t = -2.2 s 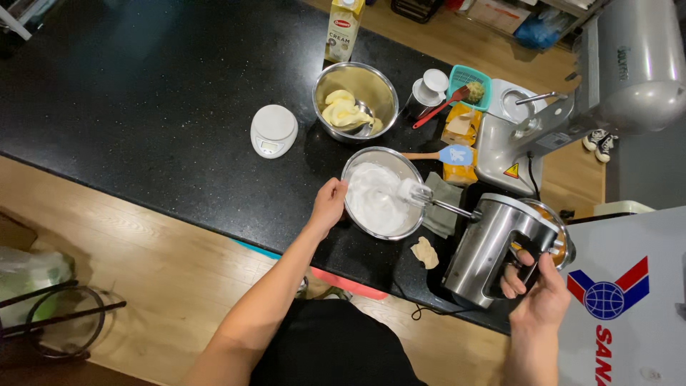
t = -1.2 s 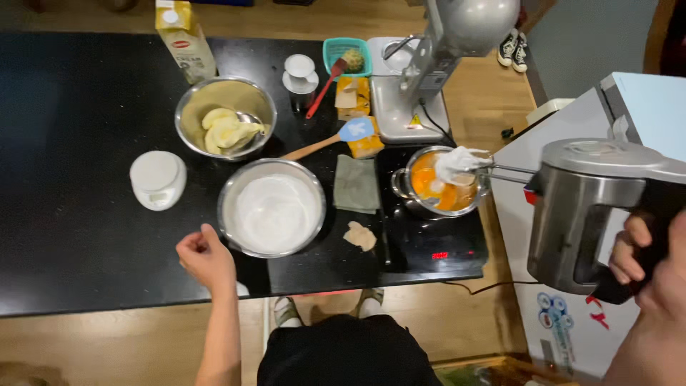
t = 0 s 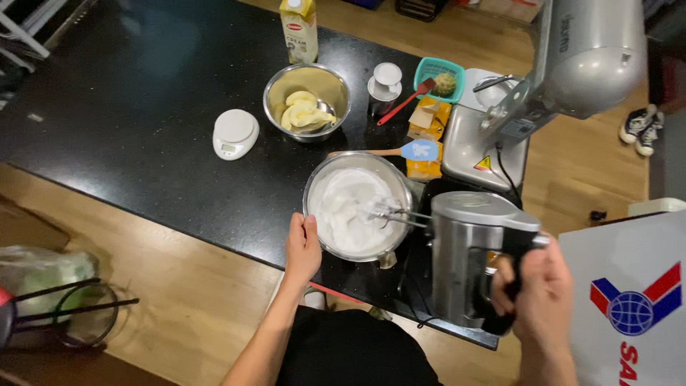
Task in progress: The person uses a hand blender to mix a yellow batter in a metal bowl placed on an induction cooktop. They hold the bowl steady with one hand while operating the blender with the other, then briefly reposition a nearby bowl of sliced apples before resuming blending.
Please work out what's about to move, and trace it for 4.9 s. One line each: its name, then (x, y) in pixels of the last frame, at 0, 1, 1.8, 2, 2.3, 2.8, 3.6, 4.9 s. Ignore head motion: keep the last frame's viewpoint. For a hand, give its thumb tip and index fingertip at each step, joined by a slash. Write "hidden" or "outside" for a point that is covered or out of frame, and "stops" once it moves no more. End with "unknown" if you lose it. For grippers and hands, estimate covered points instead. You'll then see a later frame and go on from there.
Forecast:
silver and black electric hand mixer: (480, 257) (541, 241) (549, 239) (555, 258) (548, 235) (551, 250) (563, 255) (549, 239)
steel bowl of white whipped foam: (357, 206) (306, 200) stops
left hand: (310, 218)/(306, 234) (334, 240)/(337, 243) (459, 237)/(445, 246) (456, 235)/(445, 246) (457, 237)/(444, 244) (457, 239)/(439, 249) (460, 224)/(452, 245) (450, 225)/(437, 236)
right hand: (536, 248)/(519, 240) (566, 209)/(554, 199) (570, 213)/(575, 196) (568, 227)/(568, 211) (565, 211)/(568, 193) (568, 223)/(571, 208) (584, 226)/(585, 208) (562, 214)/(568, 194)

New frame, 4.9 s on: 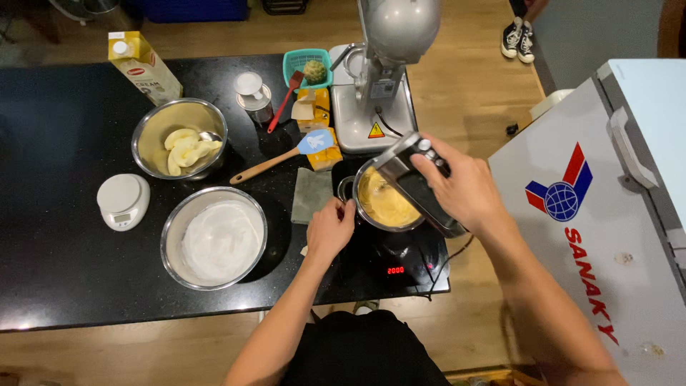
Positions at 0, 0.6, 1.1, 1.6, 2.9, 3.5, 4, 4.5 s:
silver and black electric hand mixer: (419, 183) (426, 191) (423, 191) (413, 180) (425, 198) (423, 197) (425, 202) (424, 205)
left hand: (351, 203)/(347, 217) (354, 198)/(350, 207) (355, 195)/(350, 206) (352, 198)/(349, 209) (343, 184)/(344, 198) (339, 197)/(332, 199) (340, 229)/(339, 236) (334, 220)/(335, 231)
right hand: (417, 158)/(420, 137) (417, 164)/(423, 145) (412, 161)/(423, 142) (404, 151)/(414, 130) (427, 170)/(432, 151) (424, 169)/(429, 149) (427, 172)/(432, 155) (413, 177)/(424, 157)

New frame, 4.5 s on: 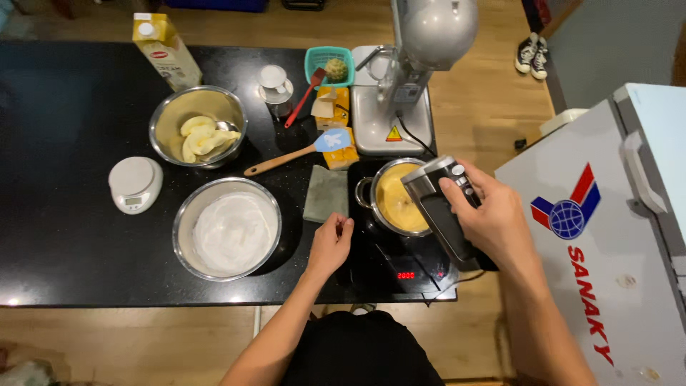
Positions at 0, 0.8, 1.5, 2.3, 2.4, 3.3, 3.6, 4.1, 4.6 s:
silver and black electric hand mixer: (448, 211) (445, 211) (444, 205) (447, 202) (445, 208) (434, 209) (437, 206) stops
left hand: (348, 220)/(348, 231) (339, 223)/(340, 233) (344, 214)/(345, 225) (344, 212)/(345, 223) (345, 209)/(347, 221) (355, 193)/(358, 200) stops
right hand: (440, 183)/(451, 163) (441, 185)/(450, 164) (433, 176)/(444, 157) (455, 163)/(456, 156) (452, 169)/(452, 162) (422, 191)/(438, 152) (427, 189)/(444, 153) (428, 185)/(447, 149) (430, 183)/(449, 146)

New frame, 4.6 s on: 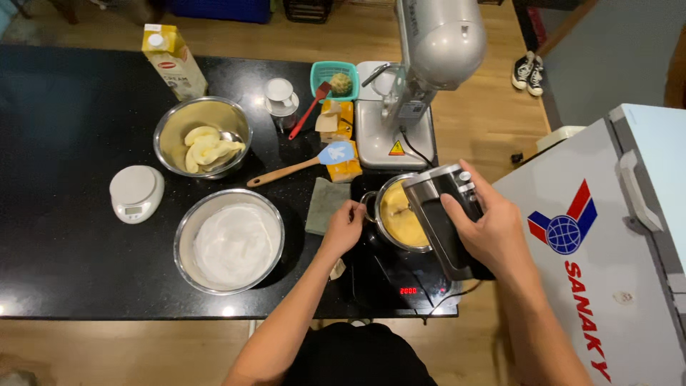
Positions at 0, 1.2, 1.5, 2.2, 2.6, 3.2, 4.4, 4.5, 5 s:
left hand: (361, 206)/(365, 214) (362, 207)/(366, 216) (361, 206)/(365, 215) (361, 206)/(364, 216) (360, 205)/(362, 212) (361, 204)/(364, 214) (358, 202)/(362, 213) (358, 204)/(357, 211) (388, 212)/(371, 224)
right hand: (442, 200)/(461, 165) (440, 207)/(458, 170) (441, 204)/(459, 167) (435, 207)/(454, 170) (444, 197)/(462, 159) (452, 205)/(467, 166) (454, 205)/(465, 164) (451, 215)/(461, 176) (454, 210)/(464, 171)

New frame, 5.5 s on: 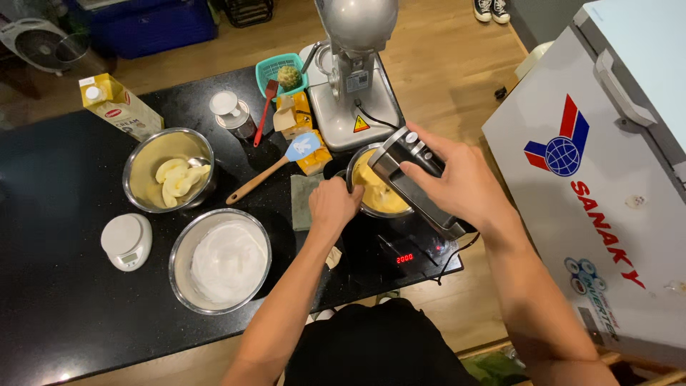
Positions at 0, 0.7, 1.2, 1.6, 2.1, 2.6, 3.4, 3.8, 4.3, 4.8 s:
silver and black electric hand mixer: (417, 181) (415, 180) (416, 187) (416, 182) (414, 183) (412, 190) (424, 193) stops
left hand: (353, 186)/(343, 205) (334, 205)/(336, 227) (409, 277)/(408, 264) (431, 268)/(437, 249) (328, 189)/(342, 203) (334, 174)/(341, 185) (332, 168)/(339, 183) stops
right hand: (414, 172)/(409, 131) (406, 169)/(405, 127) (408, 175)/(404, 135) (406, 169)/(406, 130) (405, 170)/(405, 127) (401, 175)/(400, 136) (418, 185)/(416, 140) stops

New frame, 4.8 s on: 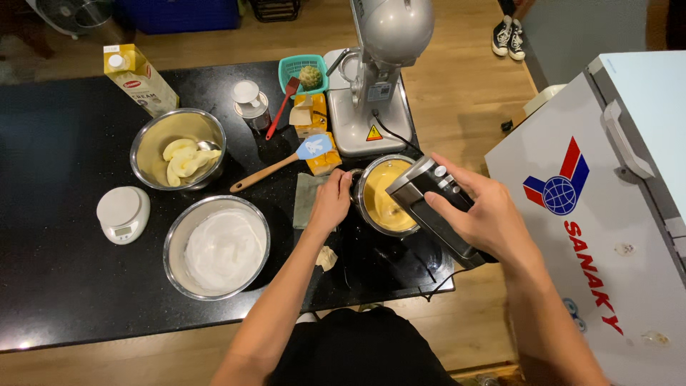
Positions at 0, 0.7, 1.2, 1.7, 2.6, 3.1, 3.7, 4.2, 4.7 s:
silver and black electric hand mixer: (436, 210) (435, 208) (438, 211) (436, 211) (424, 190) (412, 198) (427, 204) (436, 212) (433, 214)
right hand: (431, 203)/(434, 157) (430, 197)/(432, 154) (429, 199)/(432, 155) (429, 200)/(431, 155) (416, 178)/(423, 134) (407, 189)/(411, 145) (422, 191)/(429, 148) (429, 200)/(432, 156) (427, 203)/(431, 158)

